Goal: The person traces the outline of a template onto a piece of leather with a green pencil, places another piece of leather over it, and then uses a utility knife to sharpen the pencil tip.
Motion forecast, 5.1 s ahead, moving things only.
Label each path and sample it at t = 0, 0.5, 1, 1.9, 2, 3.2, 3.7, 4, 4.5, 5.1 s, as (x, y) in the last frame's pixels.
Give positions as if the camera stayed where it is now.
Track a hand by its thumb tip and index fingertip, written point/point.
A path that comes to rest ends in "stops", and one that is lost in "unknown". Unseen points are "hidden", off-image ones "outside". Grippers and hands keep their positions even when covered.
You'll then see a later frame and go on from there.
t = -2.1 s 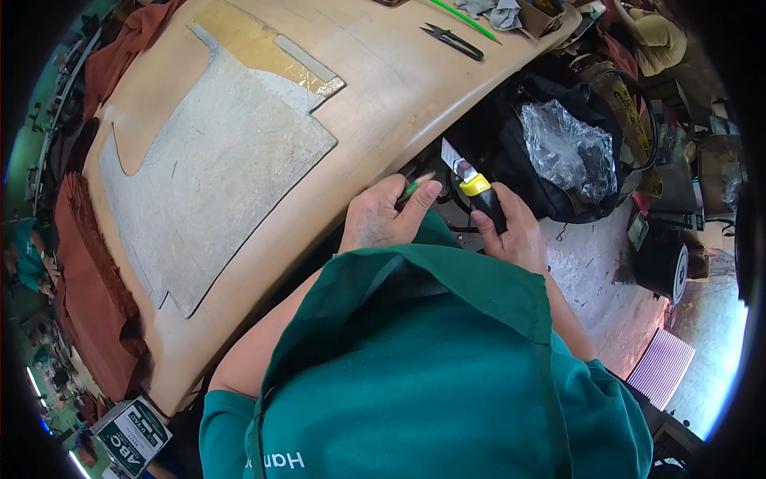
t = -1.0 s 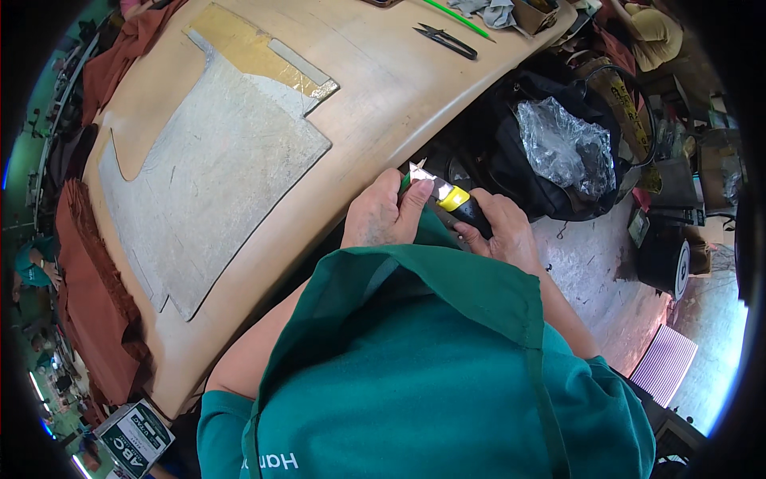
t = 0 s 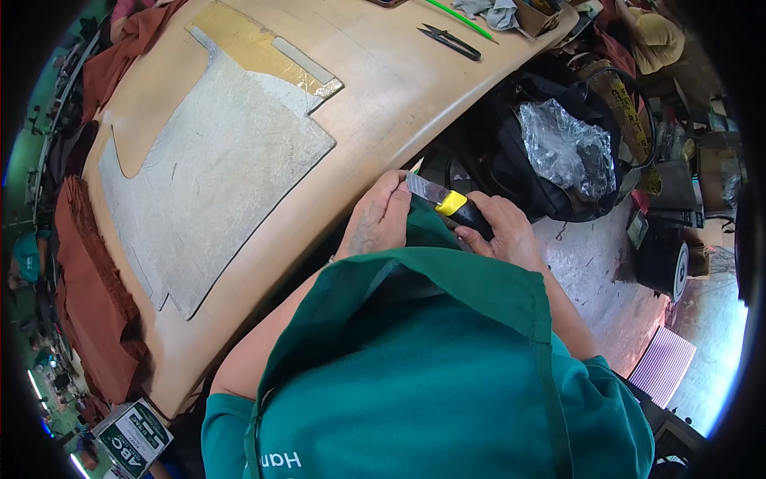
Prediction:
short green pencil: (413, 171) (407, 175) (410, 173) (405, 178) (406, 179) (410, 178) (395, 171) (397, 173) (397, 177) (387, 182)
left hand: (406, 185)/(415, 185) (416, 187)/(411, 180) (418, 185)/(411, 176) (426, 184)/(405, 192) (425, 185)/(406, 191) (423, 180)/(408, 194) (401, 181)/(407, 186) (397, 187)/(411, 185) (408, 192)/(401, 190) (403, 185)/(399, 191)

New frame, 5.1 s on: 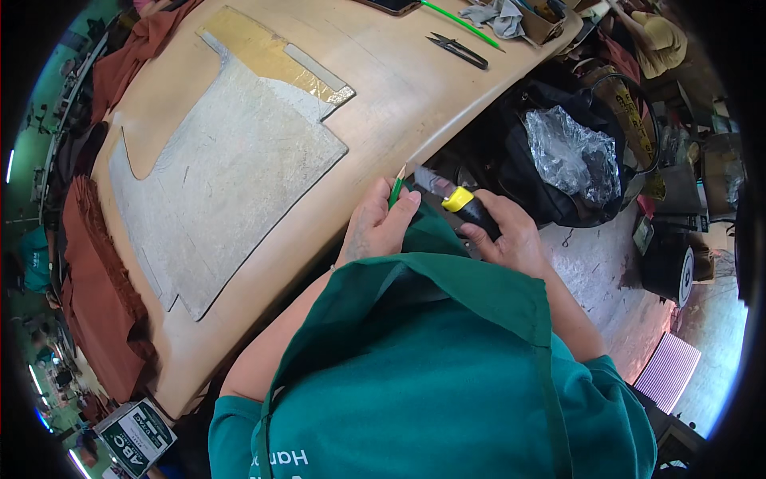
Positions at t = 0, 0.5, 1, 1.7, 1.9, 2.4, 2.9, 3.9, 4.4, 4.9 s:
short green pencil: (396, 189) (403, 181) (391, 189) (403, 188) (395, 182) (389, 151) stops
yellow and black utility knife: (462, 202) (447, 209) (469, 185) (470, 183) (474, 180) (468, 172) (435, 176) stops
left hand: (413, 192)/(408, 198) (413, 194)/(412, 199) (410, 188)/(395, 207) (409, 187)/(403, 204) (401, 183)/(405, 200) (393, 151)/(388, 149) (391, 156)/(385, 149) stops
right hand: (463, 229)/(479, 191) (453, 237)/(466, 198) (472, 213)/(489, 179) (466, 218)/(482, 185) (477, 204)/(493, 176) (478, 201)/(486, 172) (450, 207)/(457, 169) (455, 203)/(460, 169) stops

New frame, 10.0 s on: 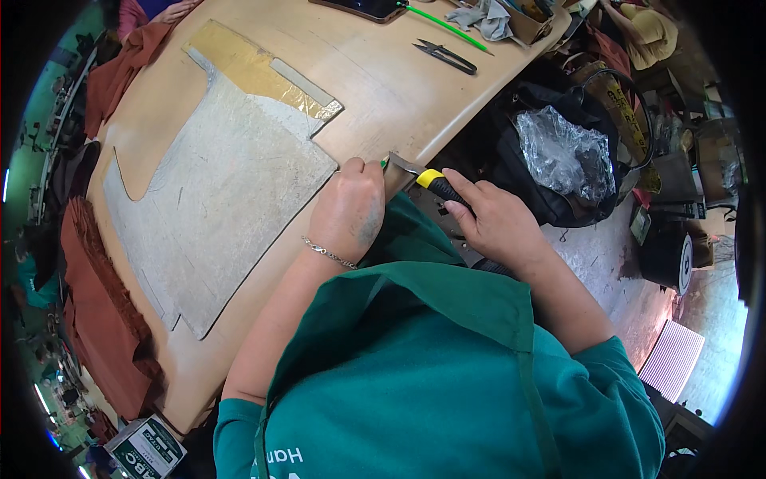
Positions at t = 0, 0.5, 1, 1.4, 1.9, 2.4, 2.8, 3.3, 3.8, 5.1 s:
short green pencil: (384, 164) (382, 165) (384, 166) (384, 164) (385, 164) (350, 172) (334, 201) (326, 204) (311, 206) (228, 243)
yellow and black utility knife: (433, 181) (430, 185) (431, 183) (433, 180) (433, 179) (485, 177) (483, 189) (467, 209) (453, 221) outside
left hand: (377, 176)/(373, 177) (375, 175)/(371, 178) (377, 174)/(373, 177) (380, 176)/(374, 178) (380, 177)/(375, 178) (346, 183)/(358, 170) (330, 199)/(337, 170) (320, 204)/(327, 173) (307, 204)/(313, 174) (236, 258)/(221, 235)
right hand: (450, 208)/(451, 173) (449, 211)/(448, 176) (448, 209)/(449, 174) (449, 208)/(451, 173) (451, 206)/(451, 171) (497, 161)/(476, 157) (484, 157)/(471, 168) (471, 190)/(450, 186) (454, 234)/(440, 186) (371, 144)/(356, 127)

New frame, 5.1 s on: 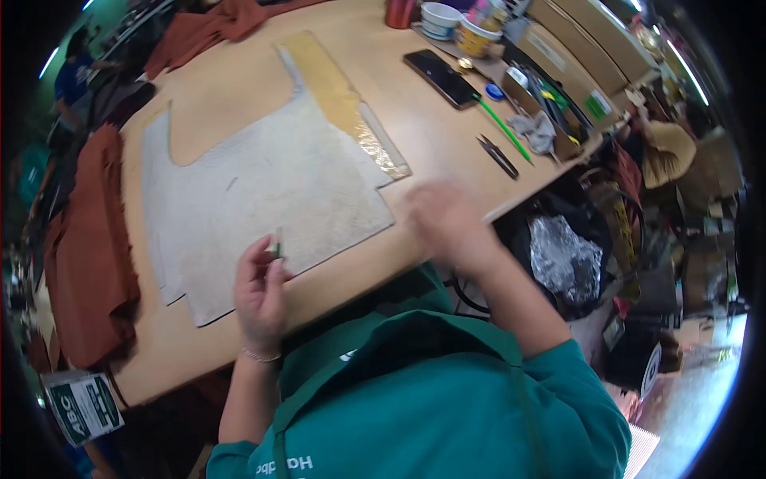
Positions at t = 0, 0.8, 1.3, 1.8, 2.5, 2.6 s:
short green pencil: (278, 248) (265, 309) (251, 293) (239, 278) (227, 313) (227, 313)
gray cloth rag: (534, 131) (534, 131) (534, 131) (534, 131) (532, 124) (514, 134)
left hand: (281, 264)/(274, 237) (261, 314)/(262, 294) (209, 312)/(207, 293) (236, 286)/(236, 269) (233, 314)/(230, 299) (232, 313)/(229, 298)
right hand: (429, 213)/(423, 194) (513, 169)/(518, 160) (514, 169)/(521, 161) (508, 164)/(515, 157) (542, 146)/(543, 136) (526, 159)/(525, 147)

